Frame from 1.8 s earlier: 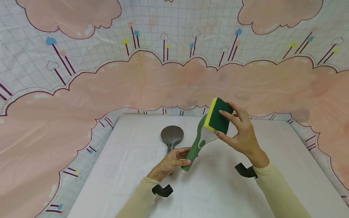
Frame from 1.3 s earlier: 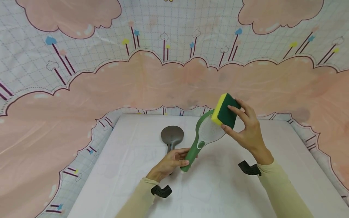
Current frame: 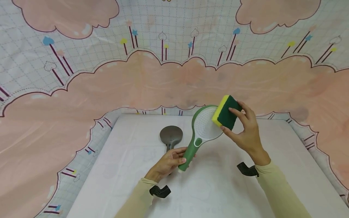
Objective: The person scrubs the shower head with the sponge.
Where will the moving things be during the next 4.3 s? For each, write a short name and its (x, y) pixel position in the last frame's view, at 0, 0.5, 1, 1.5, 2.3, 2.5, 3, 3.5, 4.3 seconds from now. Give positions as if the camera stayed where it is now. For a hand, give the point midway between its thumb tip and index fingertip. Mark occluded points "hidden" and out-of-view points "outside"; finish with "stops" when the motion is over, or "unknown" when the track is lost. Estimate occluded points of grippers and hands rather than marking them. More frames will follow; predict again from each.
green shower head: (199, 138) (198, 136) (198, 134) (199, 130) (200, 130) (200, 129) (198, 126) (197, 124) (199, 122)
yellow and green sponge: (226, 113) (223, 115) (223, 117) (218, 123) (222, 120) (220, 122) (210, 130) (204, 135) (202, 141)
left hand: (187, 154) (187, 153) (188, 151) (188, 147) (189, 147) (189, 146) (190, 144) (189, 141) (188, 139)
right hand: (222, 119) (219, 121) (218, 123) (212, 129) (216, 126) (215, 128) (206, 136) (200, 142) (196, 149)

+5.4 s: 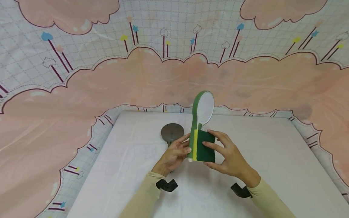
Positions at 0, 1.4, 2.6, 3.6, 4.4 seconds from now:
green shower head: (198, 124) (198, 126) (201, 132) (202, 132) (207, 139)
yellow and green sponge: (204, 145) (205, 142) (225, 121) (229, 130) (231, 132)
left hand: (189, 141) (189, 140) (187, 147) (194, 146) (198, 149)
right hand: (199, 153) (199, 151) (220, 128) (223, 136) (226, 138)

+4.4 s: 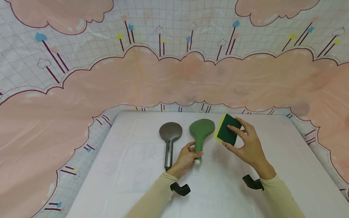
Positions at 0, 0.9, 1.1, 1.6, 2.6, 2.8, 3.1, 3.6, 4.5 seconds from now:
green shower head: (200, 137) (201, 140) (200, 140) (190, 153) stops
gray shower head: (170, 141) (170, 141) (170, 141) (170, 141) (170, 141) (169, 141) (169, 141) (171, 143) (177, 129)
yellow and green sponge: (228, 130) (220, 137) (219, 136) (216, 134) (203, 135) (201, 137) (202, 137) (201, 137) (195, 135)
left hand: (196, 147) (198, 152) (197, 152) (187, 146) (164, 150) (165, 152) (166, 153) (169, 155) (175, 146)
right hand: (223, 136) (215, 144) (214, 142) (212, 140) (198, 142) (197, 143) (197, 143) (196, 143) (191, 142)

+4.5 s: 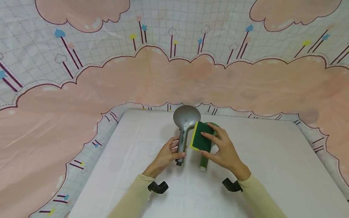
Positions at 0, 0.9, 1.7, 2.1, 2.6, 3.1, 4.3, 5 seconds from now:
gray shower head: (184, 130) (187, 122) (191, 125) (190, 124) (191, 126) stops
yellow and green sponge: (202, 137) (195, 134) (207, 122) (201, 128) (211, 120) (215, 117) (215, 110) (209, 116)
right hand: (198, 143) (190, 142) (202, 130) (197, 136) (206, 127) (210, 124) (211, 117) (204, 124)

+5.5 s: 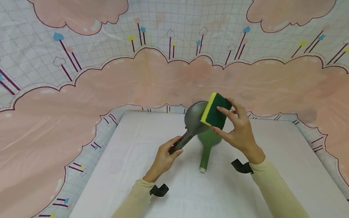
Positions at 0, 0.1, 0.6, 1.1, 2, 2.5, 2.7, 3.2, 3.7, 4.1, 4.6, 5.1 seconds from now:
yellow and green sponge: (216, 111) (216, 111) (208, 118) (215, 114) (205, 122) (210, 118) (214, 116) (216, 117) (211, 120) (219, 116) (216, 116) (206, 122)
left hand: (179, 144) (178, 144) (178, 144) (176, 144) (176, 142) (174, 142) (174, 142) (173, 141) (173, 140) (174, 142) (178, 142) (178, 137)
right hand: (210, 118) (210, 118) (203, 125) (211, 121) (200, 129) (205, 125) (209, 122) (211, 124) (207, 127) (216, 122) (211, 121) (200, 129)

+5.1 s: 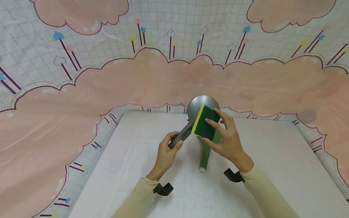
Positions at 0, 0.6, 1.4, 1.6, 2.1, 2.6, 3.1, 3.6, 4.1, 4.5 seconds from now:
yellow and green sponge: (206, 122) (200, 126) (205, 122) (210, 118) (211, 118) (207, 124) (212, 121) (218, 116) stops
left hand: (178, 137) (179, 135) (176, 132) (174, 132) (178, 136) (177, 137) (173, 141) stops
right hand: (200, 130) (196, 133) (200, 129) (204, 125) (205, 125) (201, 131) (208, 129) (215, 122) (214, 125) (217, 122)

